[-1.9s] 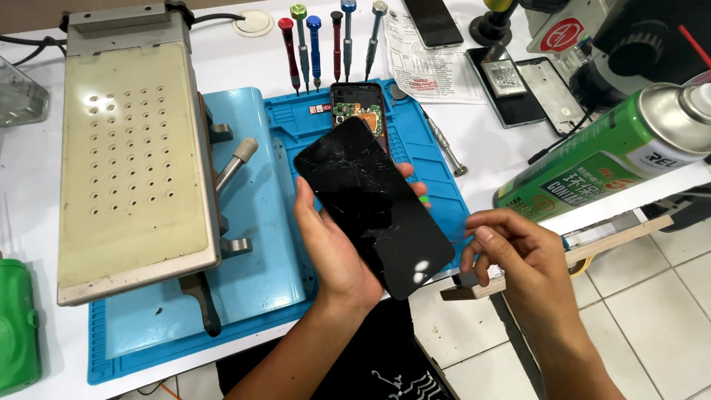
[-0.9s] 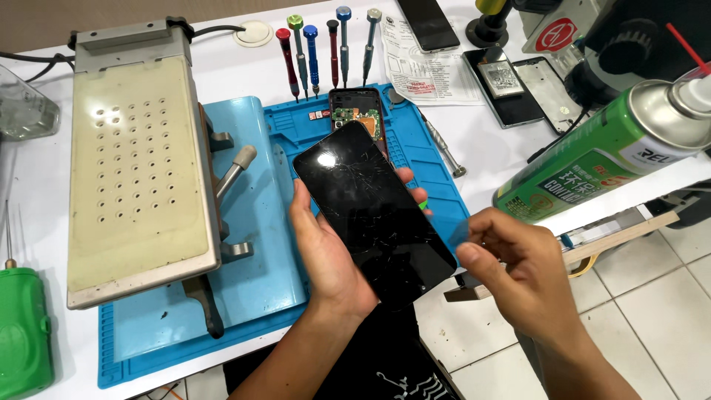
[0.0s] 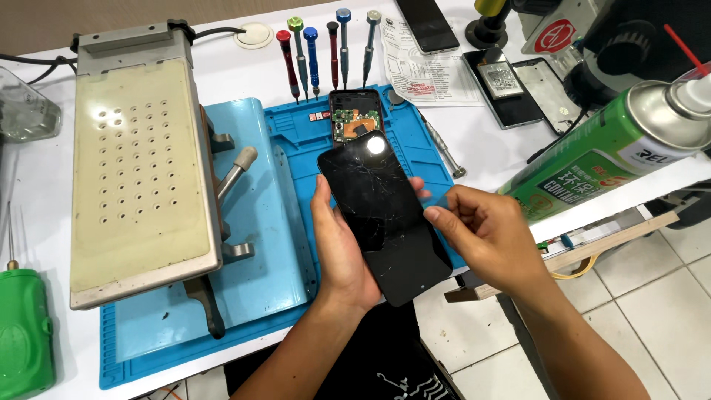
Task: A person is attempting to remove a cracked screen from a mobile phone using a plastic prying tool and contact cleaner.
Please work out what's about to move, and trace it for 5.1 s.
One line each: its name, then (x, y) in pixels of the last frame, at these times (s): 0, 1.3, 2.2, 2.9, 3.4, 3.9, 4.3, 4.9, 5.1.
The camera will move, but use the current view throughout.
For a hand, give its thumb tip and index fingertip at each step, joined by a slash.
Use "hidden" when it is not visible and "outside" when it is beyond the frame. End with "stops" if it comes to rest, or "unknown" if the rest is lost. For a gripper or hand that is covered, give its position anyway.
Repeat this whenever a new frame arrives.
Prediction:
black phone with cracked screen: (384, 218) (350, 191) (338, 228) (347, 252) (347, 284) (341, 290) (352, 296) (344, 296) (344, 296)
green-handled pry blade: hidden (460, 205) (466, 266) (469, 266) (460, 267) stops
thin blue plastic pick: (435, 203) hidden (378, 179) (394, 194) (397, 215) (390, 221) (403, 231) (397, 228) (397, 228)
left hand: (325, 174)/(404, 173) (266, 191)/(322, 131) (250, 275)/(283, 174) (269, 316)/(320, 190) (280, 375)/(325, 220) (287, 305)/(319, 230) (327, 311)/(335, 255) (284, 348)/(324, 247) (281, 354)/(326, 245)
right hand: (428, 210)/(462, 233) (444, 211)/(456, 213) (449, 258)/(448, 267) (450, 257)/(453, 272) (445, 257)/(435, 264) (438, 259)/(429, 266) (435, 256)/(432, 268) (441, 263)/(434, 270) (439, 262)/(433, 273)

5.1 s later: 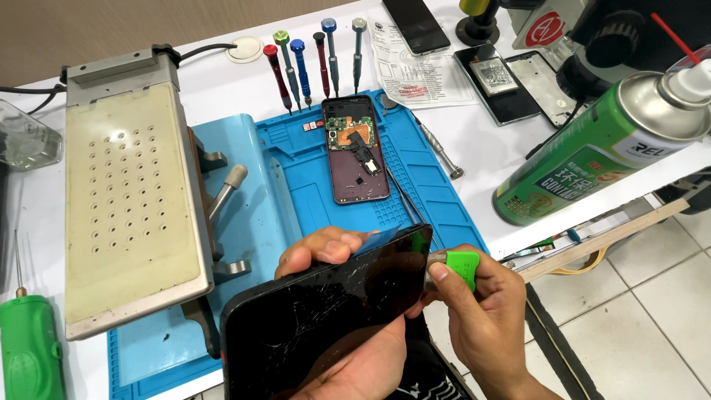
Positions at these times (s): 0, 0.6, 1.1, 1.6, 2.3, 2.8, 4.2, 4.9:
black phone with cracked screen: (328, 311) (327, 312) (324, 312) (324, 309) (320, 289) (321, 258) (384, 222) (379, 217)
green-handled pry blade: (454, 268) (456, 268) (457, 269) (458, 269) (457, 270) (460, 267) (433, 224) (433, 224)
thin blue plastic pick: (379, 239) (378, 238) (375, 238) (371, 234) (366, 216) (364, 198) (459, 263) (447, 293)
left hand: (266, 374)/(307, 260) (260, 383)/(301, 257) (240, 357)/(297, 254) (274, 331)/(297, 249) (245, 366)/(291, 221) (238, 323)/(279, 200) (322, 170)/(407, 162) (310, 173)/(393, 152)
right hand: (434, 266)/(429, 277) (436, 267)/(431, 278) (437, 268)/(429, 275) (438, 267)/(432, 274) (434, 270)/(433, 275) (440, 268)/(443, 278) (449, 254)/(471, 278) (446, 282)/(472, 317)

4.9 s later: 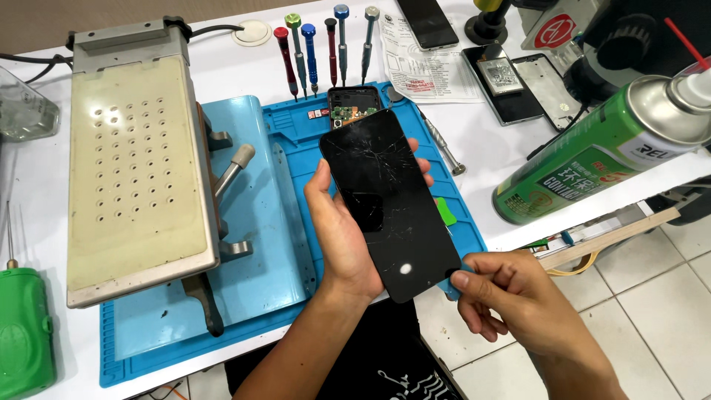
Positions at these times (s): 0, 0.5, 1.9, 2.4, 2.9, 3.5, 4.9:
black phone with cracked screen: (391, 206) (386, 204) (375, 204) (382, 249) (424, 212) (396, 220) (395, 219)
thin blue plastic pick: (452, 286) (444, 290) (429, 268) (430, 288) (478, 204) (453, 199) (440, 216)
left hand: (325, 158)/(409, 142) (317, 162)/(405, 140) (324, 264)/(362, 158) (383, 326)/(332, 190) (315, 227)/(351, 166) (351, 191)/(435, 209) (354, 194)/(409, 201)
right hand: (452, 274)/(475, 310) (446, 286)/(466, 316) (438, 255)/(404, 274) (431, 271)/(416, 290) (462, 216)/(459, 220) (433, 218)/(435, 227) (428, 231)/(464, 252)

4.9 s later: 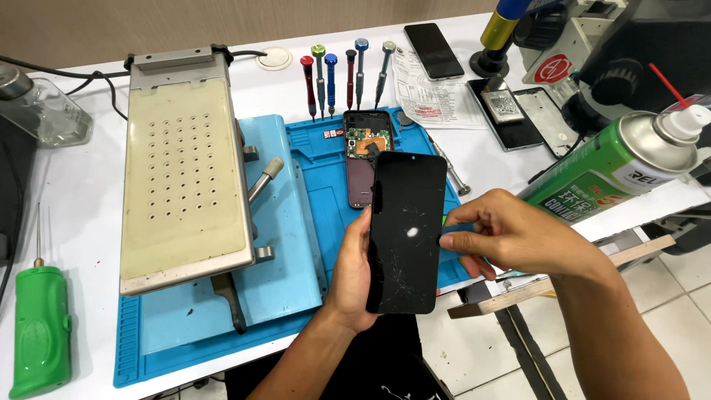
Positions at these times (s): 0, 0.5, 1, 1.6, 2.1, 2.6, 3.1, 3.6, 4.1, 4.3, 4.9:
black phone with cracked screen: (407, 232) (408, 232) (407, 233) (393, 229) (394, 234) (397, 236) (380, 217) (373, 215) (364, 211) stops
green-handled pry blade: (446, 220) (446, 220) (446, 220) (446, 220) (446, 220) (446, 220) (445, 219) (439, 227) (441, 208) (459, 211) (466, 222)
thin blue plastic pick: (449, 230) (449, 241) (452, 235) hidden hidden hidden hidden (408, 175) (395, 171) (392, 173) (390, 175)
metal tweezers: (449, 237) (449, 237) (449, 237) (449, 237) (449, 237) (449, 237) (449, 237) (449, 237) (430, 199) (433, 206) (433, 219)
left hand: (369, 208)/(419, 216) (370, 207)/(423, 217) (370, 208)/(418, 218) (357, 210)/(423, 212) (357, 210)/(429, 216) (361, 210)/(430, 219) (344, 203)/(401, 193) (331, 202)/(390, 192) (326, 200)/(380, 188) (328, 200)/(378, 187) (323, 203)/(374, 189)
right hand: (437, 244)/(472, 264) (436, 257)/(474, 279) (437, 248)/(469, 269) (477, 170)/(459, 201) (524, 239)/(519, 235) (510, 241)/(507, 235) (453, 241)/(431, 220) (443, 240)/(431, 214) (448, 223)/(439, 216) (479, 206)/(466, 210) (484, 216)/(479, 210)

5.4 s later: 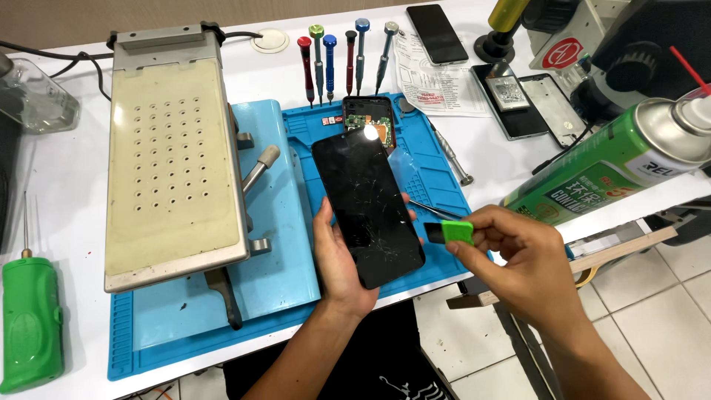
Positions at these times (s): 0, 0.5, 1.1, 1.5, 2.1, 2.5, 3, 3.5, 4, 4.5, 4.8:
green-handled pry blade: (449, 232) (436, 232) (434, 234) (434, 236) (429, 238) (425, 241) stops
thin blue plastic pick: (401, 167) (398, 167) (399, 167) (398, 168) (396, 171) (397, 176) (398, 176) (396, 178) stops
green contact cleaner spray can: (611, 167) (611, 167) (611, 167) (611, 167) (611, 167) (611, 167) (611, 167) (611, 167) (503, 317) (476, 325) (583, 270)
left hand: (329, 196)/(393, 186) (326, 199)/(391, 189) (325, 200)/(393, 190) (326, 199)/(394, 192) (327, 203)/(384, 186) (334, 207)/(386, 197) (339, 204)/(386, 193) (339, 206)/(346, 201) (340, 205)/(350, 199) (340, 206)/(349, 200) (334, 205)/(345, 203)
right hand: (448, 248)/(455, 236) (435, 243)/(432, 241) (430, 245)/(430, 240) (431, 245)/(435, 242) (425, 248)/(440, 251) (421, 250)/(441, 275) (420, 251)/(425, 261) (611, 156)/(673, 161) (462, 330)/(469, 249) (435, 326)/(432, 259) (556, 274)/(638, 195)

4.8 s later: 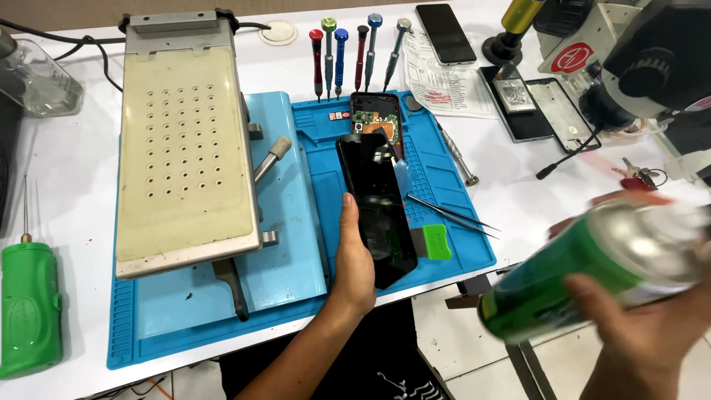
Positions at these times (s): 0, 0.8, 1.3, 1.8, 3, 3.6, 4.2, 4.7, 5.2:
black phone with cracked screen: (377, 209) (387, 197) (398, 193) (389, 198) stops
green-handled pry blade: (432, 241) (466, 245) (457, 233) (447, 231) stops
green contact cleaner spray can: (594, 272) (613, 183) stops
left hand: (344, 200)/(352, 198) (339, 199)/(412, 172) (369, 197)/(424, 184) (362, 217)/(367, 193) (354, 219)/(372, 201) (358, 209)/(385, 190) (361, 208)/(387, 187) (353, 213)/(379, 193) (368, 208)/(402, 187)
right hand: (567, 276)/(653, 199) (588, 163)/(704, 124) (460, 244)/(464, 220) (439, 236)/(438, 255) (432, 236)/(432, 256) stops

